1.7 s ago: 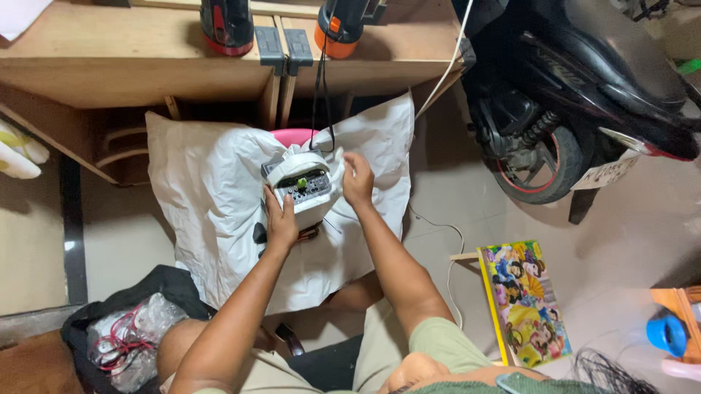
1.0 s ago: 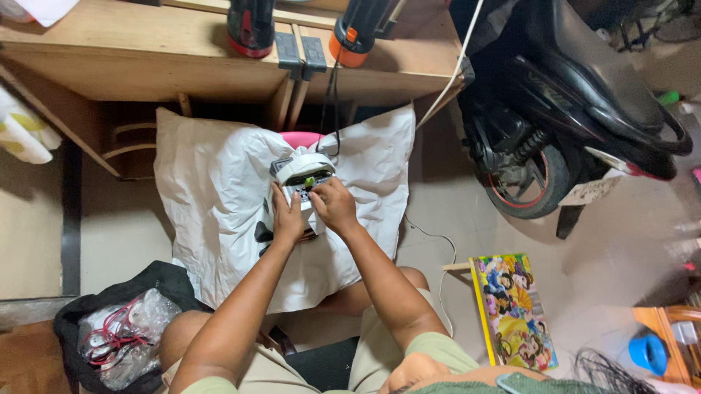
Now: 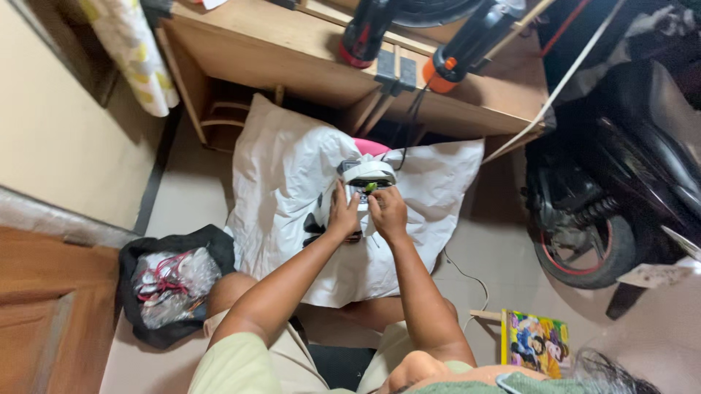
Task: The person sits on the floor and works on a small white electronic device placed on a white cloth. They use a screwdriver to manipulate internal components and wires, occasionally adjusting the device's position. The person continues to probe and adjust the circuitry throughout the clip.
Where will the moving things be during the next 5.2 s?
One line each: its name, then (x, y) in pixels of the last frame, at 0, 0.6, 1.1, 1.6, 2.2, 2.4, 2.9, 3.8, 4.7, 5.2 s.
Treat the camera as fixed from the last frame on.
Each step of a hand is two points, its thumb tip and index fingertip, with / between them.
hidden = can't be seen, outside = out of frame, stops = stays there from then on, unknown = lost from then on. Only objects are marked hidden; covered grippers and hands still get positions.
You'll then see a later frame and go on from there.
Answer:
small white electronic device with handle and green knob: (366, 194) (366, 191) (366, 189) (374, 193) (388, 193) (389, 195) (368, 200) (353, 204) (363, 189) (359, 193)
left hand: (358, 194)/(337, 178) (356, 194)/(336, 179) (359, 193)/(338, 179) (369, 210)/(364, 199) (370, 200)/(350, 183) (370, 202)/(350, 184) (350, 200)/(334, 184) (324, 202)/(318, 186) (345, 182)/(327, 168) (340, 190)/(323, 178)
right hand: (370, 197)/(373, 196) (370, 195)/(375, 195) (372, 194)/(374, 192) (371, 208)/(374, 202) (380, 207)/(382, 203) (379, 208)/(382, 204) (418, 194)/(419, 189) (370, 215)/(373, 204) (390, 234)/(390, 224) (392, 218)/(401, 200)

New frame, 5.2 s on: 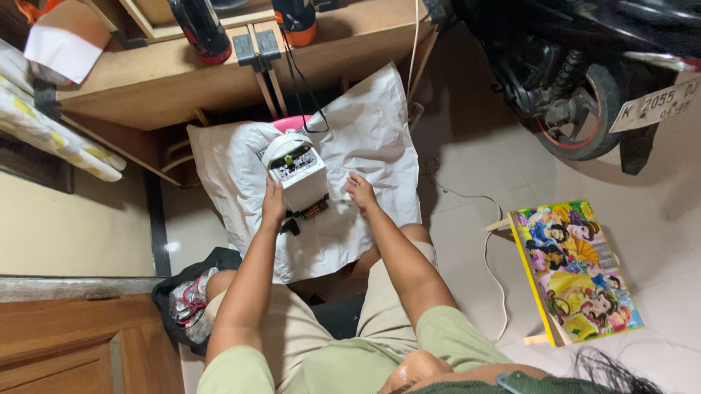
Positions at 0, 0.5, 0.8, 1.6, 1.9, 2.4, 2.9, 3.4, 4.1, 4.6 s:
left hand: (279, 179)/(268, 175) (320, 243)/(307, 235) (325, 256)/(324, 249) (332, 258)/(326, 250) (326, 261)/(320, 253) (325, 233)/(318, 228) (329, 233)/(323, 232) (321, 238)/(315, 236) (303, 223)/(293, 220) (301, 231)/(288, 224)
right hand: (341, 183)/(346, 163) (348, 216)/(345, 211) (351, 237)/(348, 231) (358, 240)/(354, 232) (345, 249)/(341, 241) (353, 259)/(355, 250) (346, 262)/(345, 253) (667, 184)/(646, 169) (342, 214)/(351, 178) (323, 202)/(325, 166)

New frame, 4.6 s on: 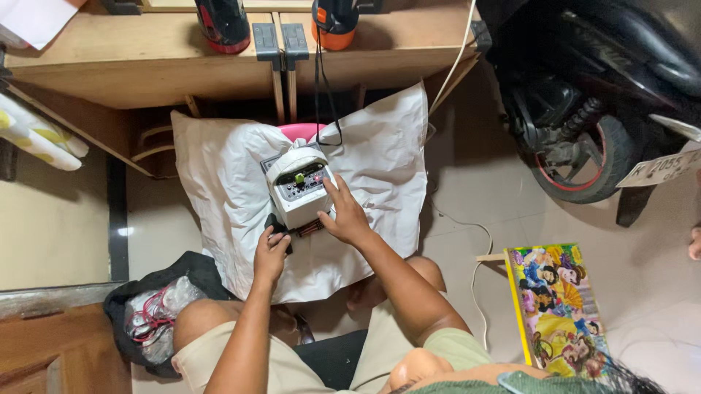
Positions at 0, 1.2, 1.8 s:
left hand: (287, 237)/(272, 227) (292, 197)/(288, 195) (298, 200)/(292, 201)
right hand: (321, 214)/(327, 177) (318, 225)/(328, 181) (333, 230)/(325, 190)

